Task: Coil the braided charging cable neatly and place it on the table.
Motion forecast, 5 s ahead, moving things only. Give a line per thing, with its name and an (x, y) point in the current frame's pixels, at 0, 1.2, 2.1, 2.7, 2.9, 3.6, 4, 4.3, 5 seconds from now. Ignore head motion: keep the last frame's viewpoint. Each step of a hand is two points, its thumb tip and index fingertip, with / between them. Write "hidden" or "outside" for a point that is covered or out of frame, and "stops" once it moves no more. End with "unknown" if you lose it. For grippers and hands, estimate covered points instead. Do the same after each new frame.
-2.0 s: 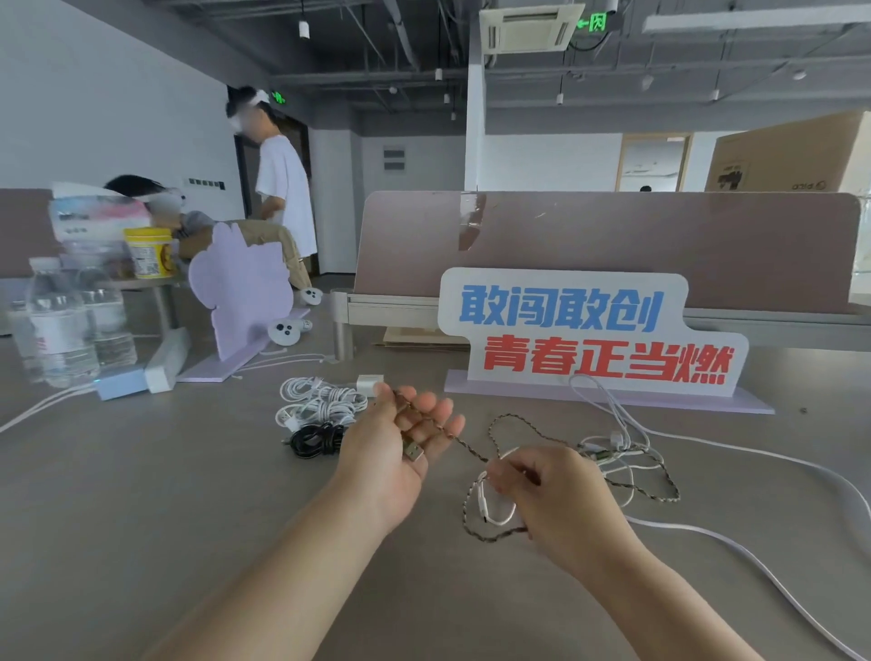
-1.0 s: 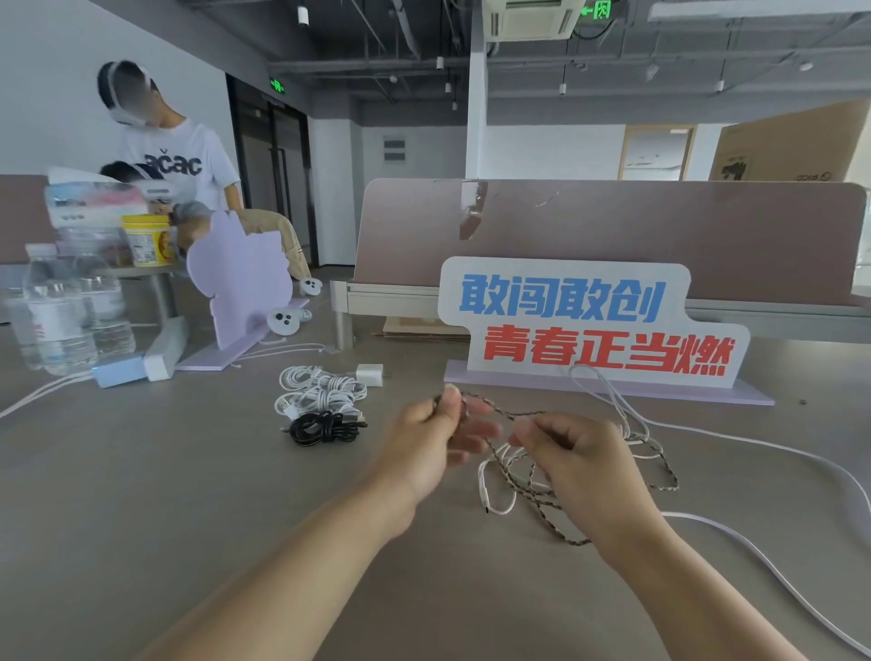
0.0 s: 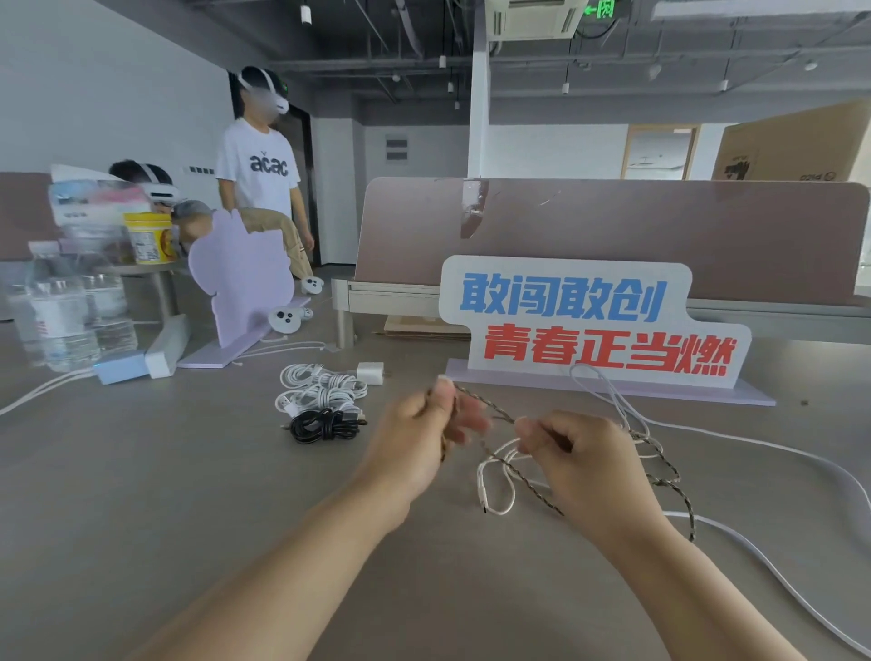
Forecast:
braided charging cable: (490, 429) (415, 409) (506, 435) (436, 442) (460, 476) (484, 460) (470, 429) (415, 411) (501, 479)
left hand: (448, 370)/(485, 408) (380, 351)/(420, 358) (515, 426)/(521, 467) (411, 379)/(437, 399) (443, 394)/(460, 418) (482, 405)/(491, 466) (461, 385)/(482, 426) (387, 364)/(431, 374) (507, 414)/(527, 495)
right hand: (520, 418)/(531, 454) (521, 423)/(540, 464) (536, 412)/(535, 424) (523, 432)/(528, 455) (508, 446)/(513, 461) (493, 452)/(501, 462) (530, 423)/(522, 451) (507, 447)/(505, 481) (515, 436)/(519, 441)

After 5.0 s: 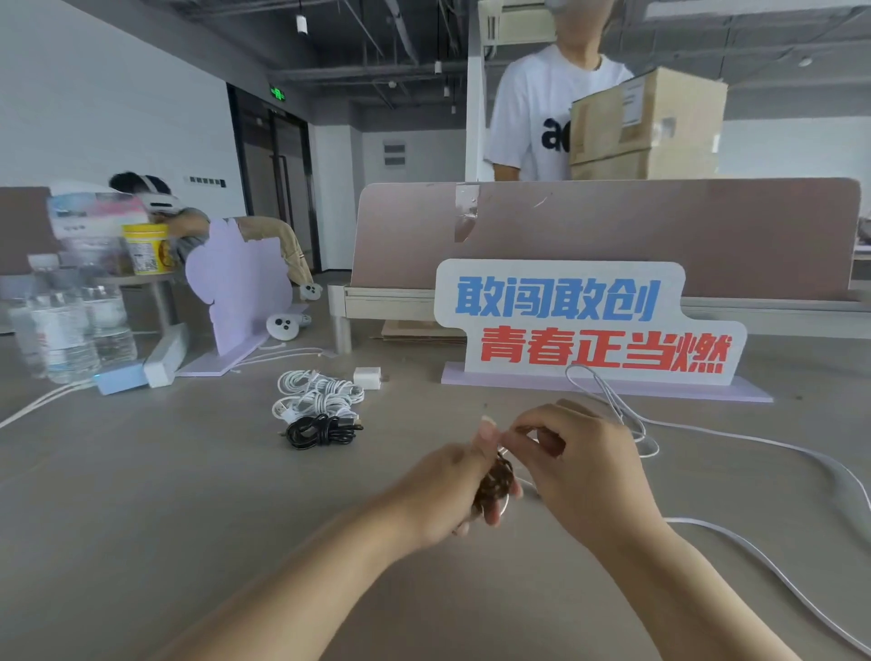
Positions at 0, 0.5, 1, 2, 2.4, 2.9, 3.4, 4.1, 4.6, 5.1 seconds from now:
braided charging cable: (493, 481) (448, 423) (452, 431) (438, 432) (447, 446) (502, 452) (489, 475) (472, 434) (436, 413) (397, 400)
left hand: (497, 416)/(519, 496) (448, 393)/(476, 410) (449, 411)/(458, 439) (449, 399)/(469, 416) (439, 400)/(446, 429) (523, 447)/(510, 465) (488, 438)/(510, 441) (442, 419)/(483, 400) (418, 413)/(448, 409) (380, 373)/(394, 385)
right hand: (506, 438)/(510, 443) (489, 449)/(501, 484) (466, 483)/(505, 496) (472, 483)/(479, 519) (465, 466)/(498, 494) (516, 428)/(511, 440) (509, 426)/(515, 431) (496, 437)/(513, 477) (478, 479)/(494, 516) (482, 481)/(466, 478)

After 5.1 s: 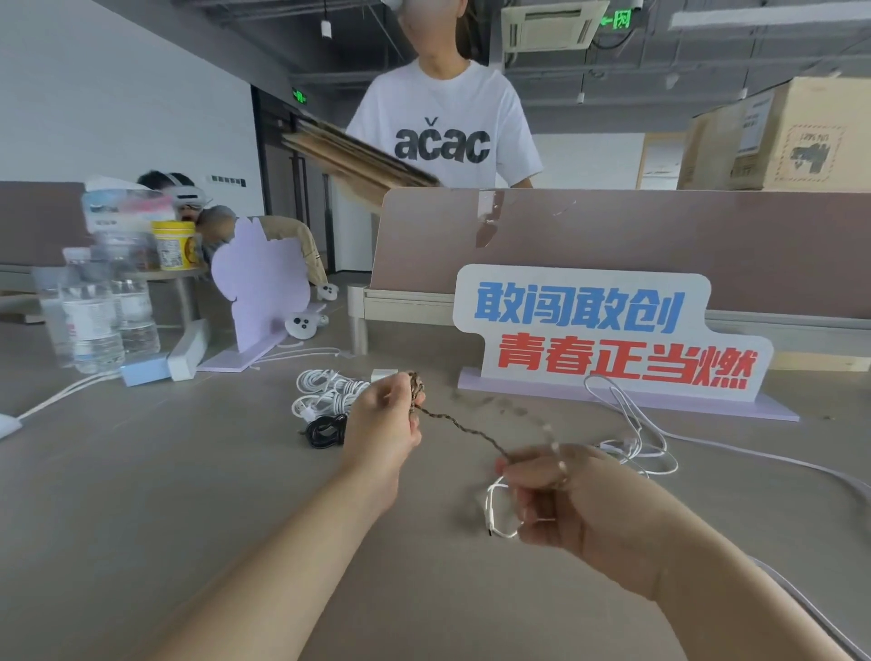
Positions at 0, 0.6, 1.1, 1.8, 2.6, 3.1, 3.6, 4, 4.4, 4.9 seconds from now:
braided charging cable: (421, 403) (549, 461) (501, 448) (476, 436) (523, 489) (474, 442) (477, 434) (524, 490) (511, 462) (486, 445)
left hand: (402, 375)/(417, 388) (569, 469)/(560, 466) (486, 421)/(515, 403) (469, 418)/(478, 436) (534, 455)/(540, 467) (462, 413)/(477, 442) (459, 405)/(476, 435) (520, 436)/(524, 484) (500, 429)/(516, 420) (496, 426)/(494, 455)
right hand: (505, 489)/(491, 485) (598, 400)/(589, 404) (533, 476)/(498, 409) (509, 455)/(544, 486) (523, 434)/(524, 461) (480, 477)/(527, 522) (486, 474)/(533, 503) (527, 437)/(524, 455) (520, 457)/(522, 493) (505, 478)/(511, 506)

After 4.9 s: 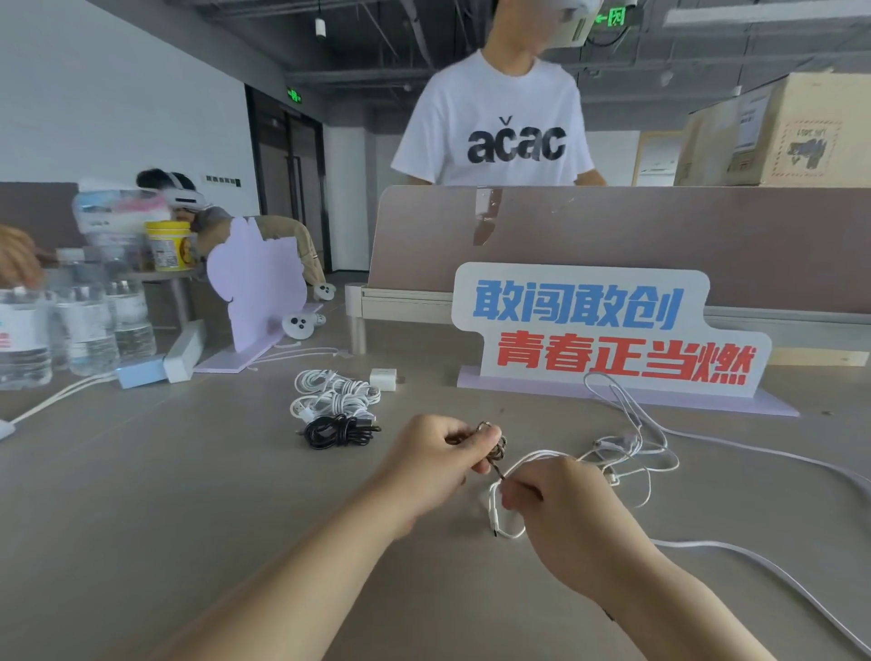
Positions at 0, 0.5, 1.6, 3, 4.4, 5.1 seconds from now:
braided charging cable: (487, 444) (497, 463) (467, 440) (520, 423) (520, 448) (511, 462)
left hand: (497, 425)/(496, 454) (516, 441)/(518, 477) (481, 410)/(472, 443) (506, 417)/(533, 436) (512, 437)/(539, 467) (528, 428)/(561, 435)
right hand: (507, 477)/(513, 506) (510, 449)/(504, 459) (494, 467)/(498, 487) (530, 429)/(516, 424) (532, 454)/(534, 481) (529, 438)/(528, 426)

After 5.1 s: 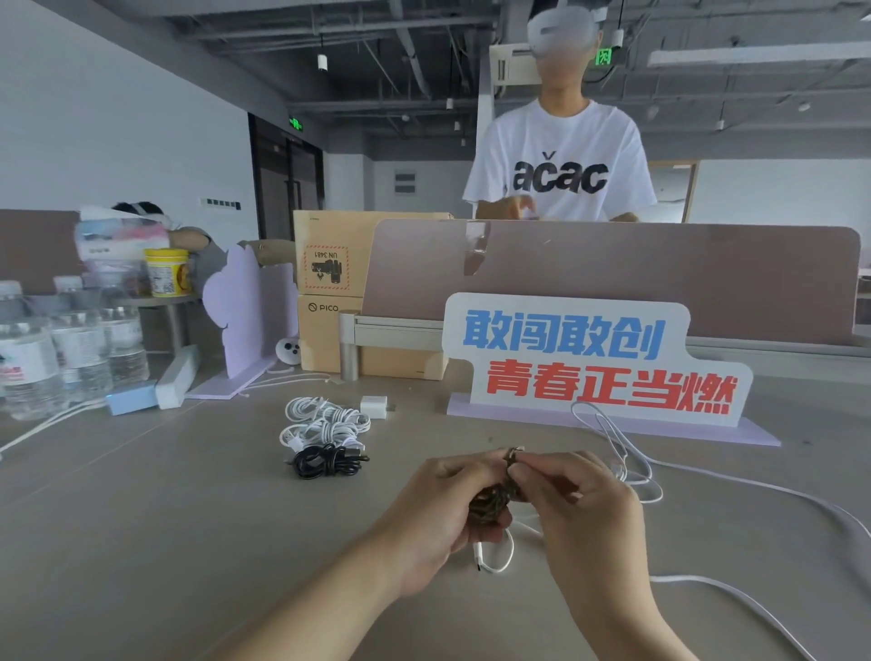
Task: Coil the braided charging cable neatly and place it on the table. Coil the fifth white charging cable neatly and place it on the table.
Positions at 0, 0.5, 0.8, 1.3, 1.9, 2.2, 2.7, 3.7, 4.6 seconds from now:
braided charging cable: (493, 496) (484, 481) (477, 487) (446, 469) (330, 483) (313, 465) (329, 475) stops
thin white earphone cable: (498, 548) (498, 548) (498, 548) (498, 548) (498, 548) (498, 548) (498, 548) (550, 495) (550, 482)
left hand: (509, 462)/(541, 469) (499, 452)/(515, 474) (490, 461)/(492, 481) (452, 425)/(477, 448) (339, 465)/(318, 486) (300, 439)/(296, 463) (286, 457)/(289, 446) (470, 476)/(485, 477) (513, 474)/(522, 491)
right hand: (510, 472)/(509, 460) (509, 476)/(493, 473) (545, 470)/(518, 481) (488, 463)/(464, 478) (327, 492)/(331, 481) (323, 474)/(333, 456) (383, 472)/(381, 443) (625, 489)/(615, 503) (525, 487)/(525, 431)

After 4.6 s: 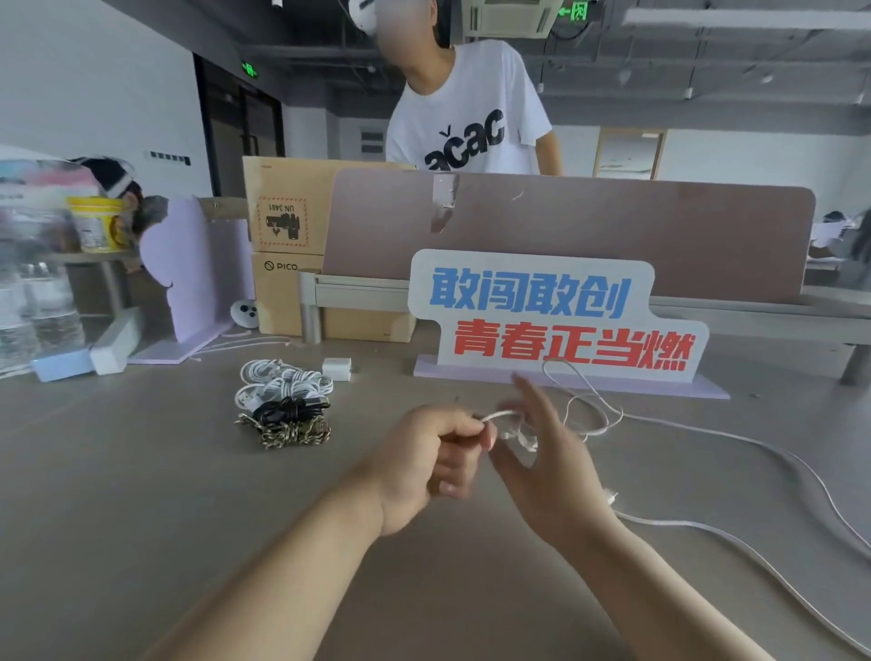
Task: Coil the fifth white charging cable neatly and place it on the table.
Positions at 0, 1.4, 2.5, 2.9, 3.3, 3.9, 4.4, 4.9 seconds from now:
thin white earphone cable: (514, 425) (459, 411) (506, 438) (514, 426) (449, 428) (513, 456) (465, 422) (448, 410)
left hand: (478, 428)/(487, 443) (312, 360)/(324, 364) (511, 430)/(508, 452) (523, 428)/(526, 451) (309, 354)/(340, 367) (536, 454)/(524, 443) (445, 395)/(451, 403) (343, 378)/(339, 380)
right hand: (490, 442)/(492, 386) (580, 451)/(558, 458) (495, 474)/(505, 480) (482, 460)/(489, 477) (567, 467)/(589, 497) (527, 436)/(548, 475) (519, 431)/(529, 463) (575, 418)/(573, 465)

